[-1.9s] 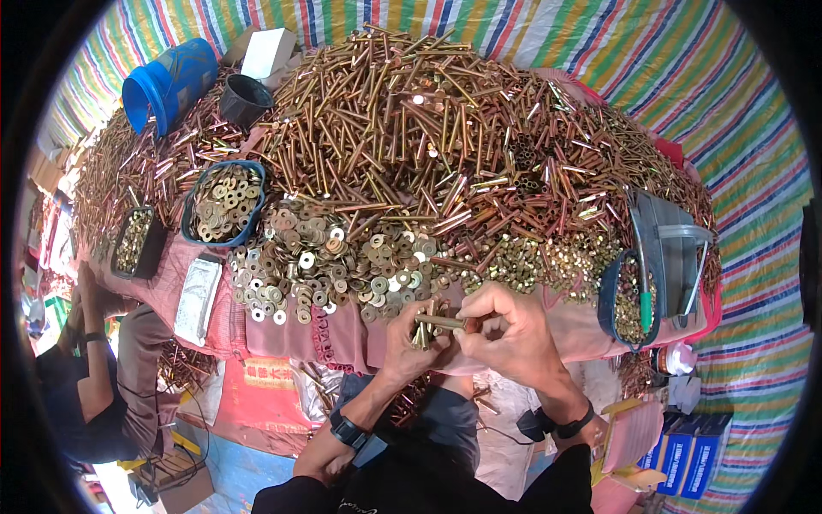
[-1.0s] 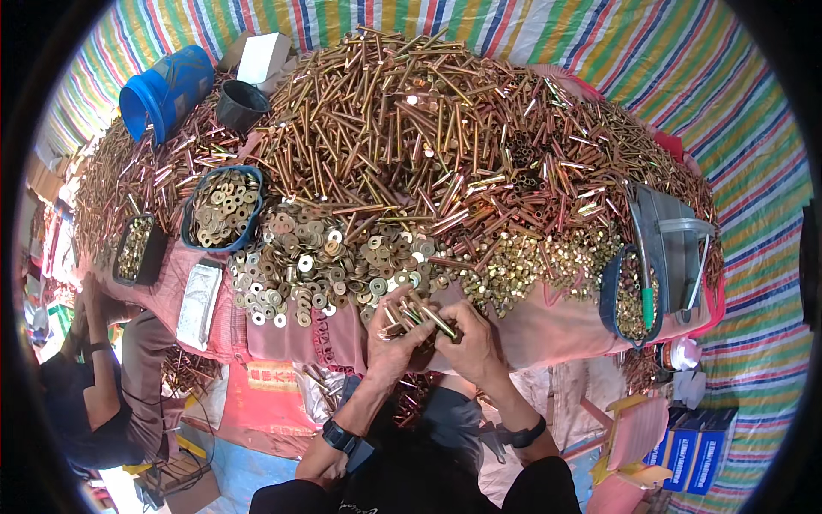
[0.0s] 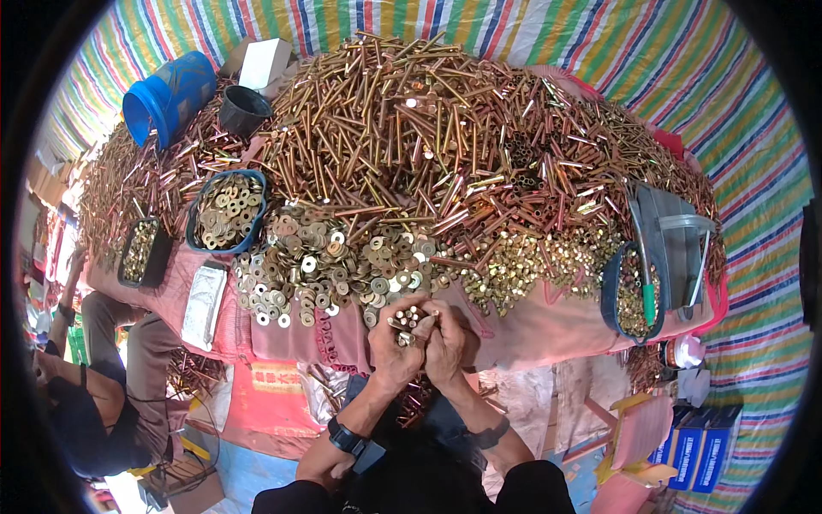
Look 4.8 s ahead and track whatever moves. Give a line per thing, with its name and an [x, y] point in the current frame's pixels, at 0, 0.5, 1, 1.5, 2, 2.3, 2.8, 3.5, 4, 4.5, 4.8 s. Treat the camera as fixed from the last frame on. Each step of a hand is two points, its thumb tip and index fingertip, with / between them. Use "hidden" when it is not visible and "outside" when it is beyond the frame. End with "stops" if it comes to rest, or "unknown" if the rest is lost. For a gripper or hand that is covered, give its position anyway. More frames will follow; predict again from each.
bundle of brass-colored bolts: [407, 324] [413, 330] [407, 332] [390, 329] [394, 331] [392, 329] [392, 325] [395, 326] [399, 328] [375, 333] [389, 326]
flat metal washer: hidden hidden hidden hidden [448, 286] [420, 315] hidden hidden hidden hidden hidden
copper-colored sleeve bolt: hidden hidden hidden hidden hidden hidden hidden [450, 305] [423, 306] hidden hidden
left hand: [435, 323]/[413, 296] [429, 331]/[413, 298] [422, 328]/[406, 305] [412, 327]/[398, 313] [416, 333]/[405, 319] [415, 330]/[404, 315] [417, 325]/[404, 313] [416, 328]/[405, 316] [418, 331]/[408, 317] [403, 329]/[388, 318] [413, 328]/[401, 316]
right hand: [428, 318]/[421, 307] [458, 311]/[427, 289] [438, 328]/[415, 299] [446, 292]/[445, 280] [452, 287]/[453, 289] [429, 313]/[428, 320] [452, 269]/[456, 258] [448, 314]/[446, 300] [421, 310]/[421, 279] [409, 319]/[399, 287] [421, 319]/[419, 293]

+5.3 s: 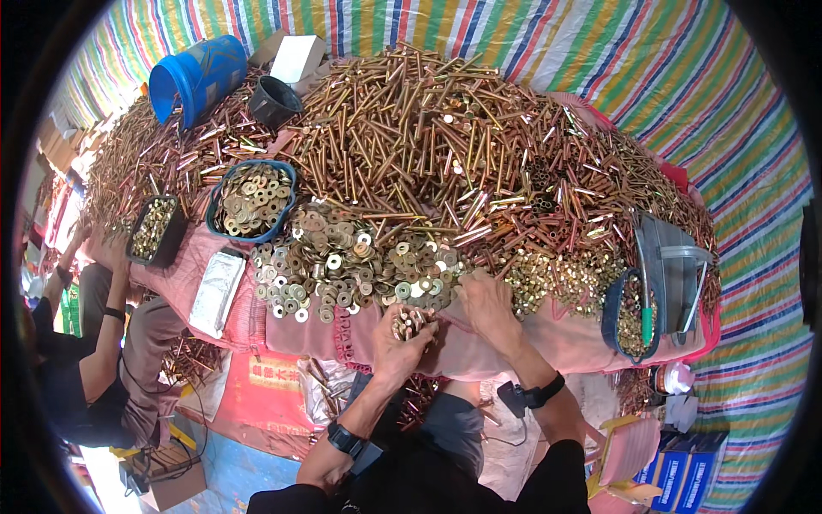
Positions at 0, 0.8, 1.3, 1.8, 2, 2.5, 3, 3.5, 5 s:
right hand: [460, 290]/[467, 286] [464, 304]/[453, 307] [458, 312]/[451, 304] [455, 315]/[453, 298] [450, 318]/[444, 308] [439, 323]/[450, 303] [433, 323]/[450, 308] [441, 327]/[456, 326] [456, 316]/[452, 323]

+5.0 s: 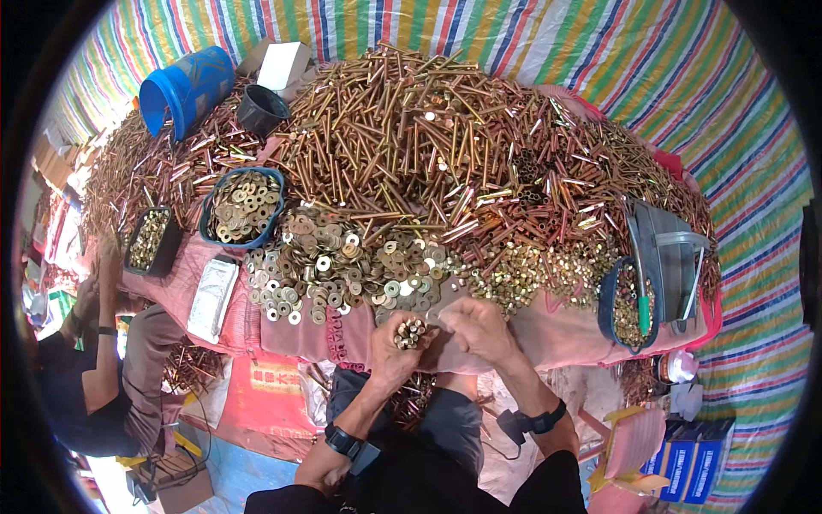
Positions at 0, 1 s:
right hand: [447, 312]/[443, 320] [439, 326]/[442, 339]

